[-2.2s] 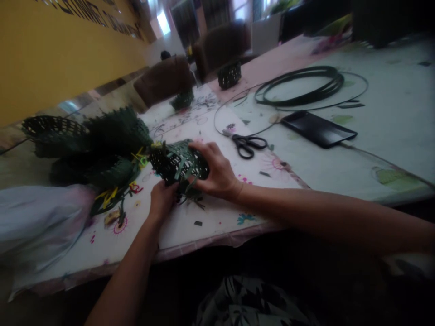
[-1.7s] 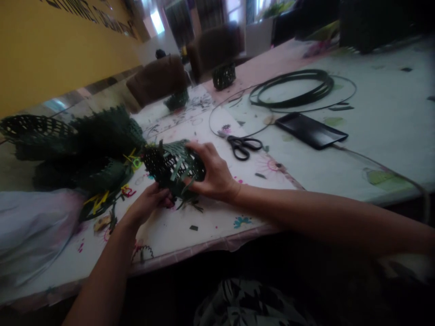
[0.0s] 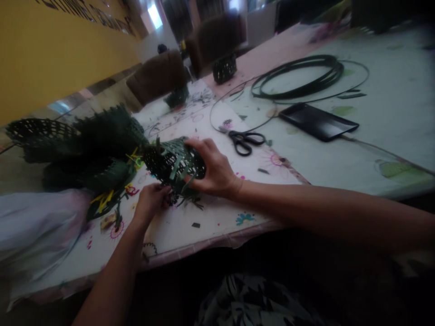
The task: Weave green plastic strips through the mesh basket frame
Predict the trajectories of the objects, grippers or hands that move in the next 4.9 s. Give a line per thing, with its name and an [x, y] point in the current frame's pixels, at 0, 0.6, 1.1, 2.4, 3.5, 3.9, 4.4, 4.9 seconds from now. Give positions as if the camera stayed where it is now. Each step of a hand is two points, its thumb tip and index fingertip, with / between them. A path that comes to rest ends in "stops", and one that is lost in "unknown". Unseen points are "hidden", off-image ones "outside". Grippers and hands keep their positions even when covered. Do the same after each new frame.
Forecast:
left hand: [172, 187]/[168, 195] [174, 189]/[170, 188] [175, 188]/[171, 187] [176, 187]/[170, 189] [176, 187]/[173, 185] [176, 187]/[172, 183] [170, 184]/[162, 180] [169, 187]/[169, 184]

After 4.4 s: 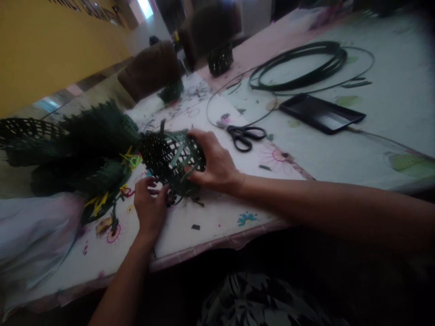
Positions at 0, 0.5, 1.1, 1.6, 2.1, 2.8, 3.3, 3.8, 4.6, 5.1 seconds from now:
left hand: [167, 184]/[158, 180] [166, 187]/[166, 184] [165, 188]/[163, 190] [166, 184]/[162, 186] unknown
right hand: [188, 169]/[186, 134] [186, 173]/[182, 137] [185, 174]/[183, 138] [185, 173]/[182, 138] [185, 174]/[182, 138] [185, 174]/[180, 138] [185, 174]/[181, 138] [185, 174]/[182, 139] [184, 175]/[180, 139] [184, 175]/[180, 142]

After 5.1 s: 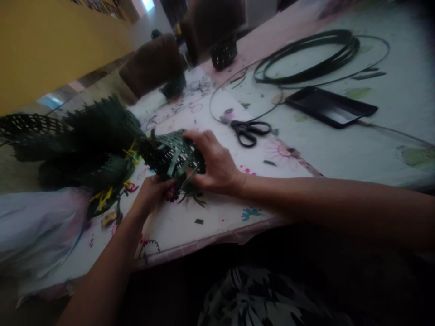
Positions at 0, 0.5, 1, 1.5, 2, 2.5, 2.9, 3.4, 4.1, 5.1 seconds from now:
small dark green woven mesh basket with loose strip ends: [173, 157] [174, 156] [175, 153] [174, 157] [175, 155] [172, 155] [151, 158] [154, 161] [159, 160] [160, 167]
left hand: [177, 180]/[173, 183] [176, 180]/[172, 175] [176, 179]/[173, 173] [178, 181]/[174, 177] [166, 183]/[161, 186] [171, 186]/[177, 181] [173, 182]/[174, 178] [177, 180]/[180, 176] [179, 179]/[184, 173] [182, 180]/[186, 178]
right hand: [187, 170]/[183, 136] [188, 170]/[185, 134] [189, 167]/[187, 132] [186, 169]/[182, 134] [188, 153]/[180, 122] [185, 155]/[172, 123] [182, 174]/[169, 147] [188, 180]/[187, 161] [190, 179]/[199, 181] [193, 184]/[192, 185]

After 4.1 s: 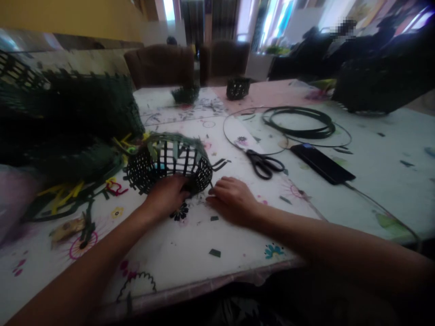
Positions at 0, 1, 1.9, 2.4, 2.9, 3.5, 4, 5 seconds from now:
small dark green woven mesh basket with loose strip ends: [169, 165] [167, 173] [168, 176] [171, 176] [167, 177] [164, 176] [162, 176] [160, 178]
left hand: [187, 192]/[192, 186] [192, 195]/[196, 193] [191, 191]/[196, 189] [191, 191]/[199, 192] [191, 192]/[196, 192] [198, 184]/[195, 190] [198, 187]/[195, 189] [193, 186]/[194, 188]
right hand: [207, 196]/[215, 201] [204, 202]/[201, 203] [207, 199]/[205, 198] [210, 201]/[203, 198] [202, 195]/[203, 196] [201, 194]/[202, 197] [200, 193]/[199, 195] [200, 192]/[201, 188]

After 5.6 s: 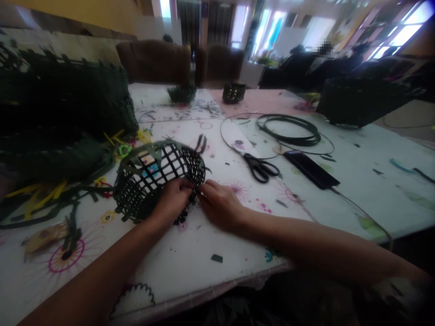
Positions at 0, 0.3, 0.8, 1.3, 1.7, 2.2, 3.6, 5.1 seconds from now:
small dark green woven mesh basket with loose strip ends: [160, 179] [161, 179] [162, 177] [161, 178] [162, 179] [162, 179] [163, 166] [174, 161]
left hand: [189, 191]/[195, 189] [192, 190]/[195, 189] [189, 191]/[194, 188] [189, 189]/[193, 186] [187, 188]/[191, 183] [188, 189]/[192, 184] [198, 204]/[191, 185] [165, 165]/[169, 167]
right hand: [202, 193]/[200, 196] [203, 198]/[199, 202] [201, 194]/[201, 195] [195, 193]/[197, 195] [195, 193]/[198, 195] [193, 193]/[194, 189] [202, 176]/[210, 188] [200, 182]/[193, 169]

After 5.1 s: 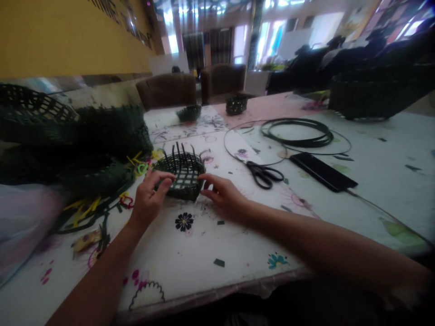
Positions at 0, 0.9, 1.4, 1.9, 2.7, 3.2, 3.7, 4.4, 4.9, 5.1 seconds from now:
small dark green woven mesh basket with loose strip ends: [179, 175] [176, 176] [166, 191] [166, 192] [185, 189] [193, 185] [188, 183] [198, 184] [201, 182] [204, 181]
left hand: [170, 179]/[174, 180] [178, 207]/[176, 207] [186, 219]/[186, 219] [189, 221]/[187, 226] [190, 223]/[191, 227] [189, 223]/[191, 222] [188, 222]/[190, 221] [190, 219]/[191, 218] [189, 216]/[189, 216] [192, 220]/[191, 213]
right hand: [203, 192]/[196, 181] [200, 200]/[199, 200] [207, 215]/[203, 217] [202, 223]/[193, 222] [210, 218]/[206, 224] [198, 213]/[196, 215] [194, 218]/[193, 215] [197, 214]/[195, 209] stops

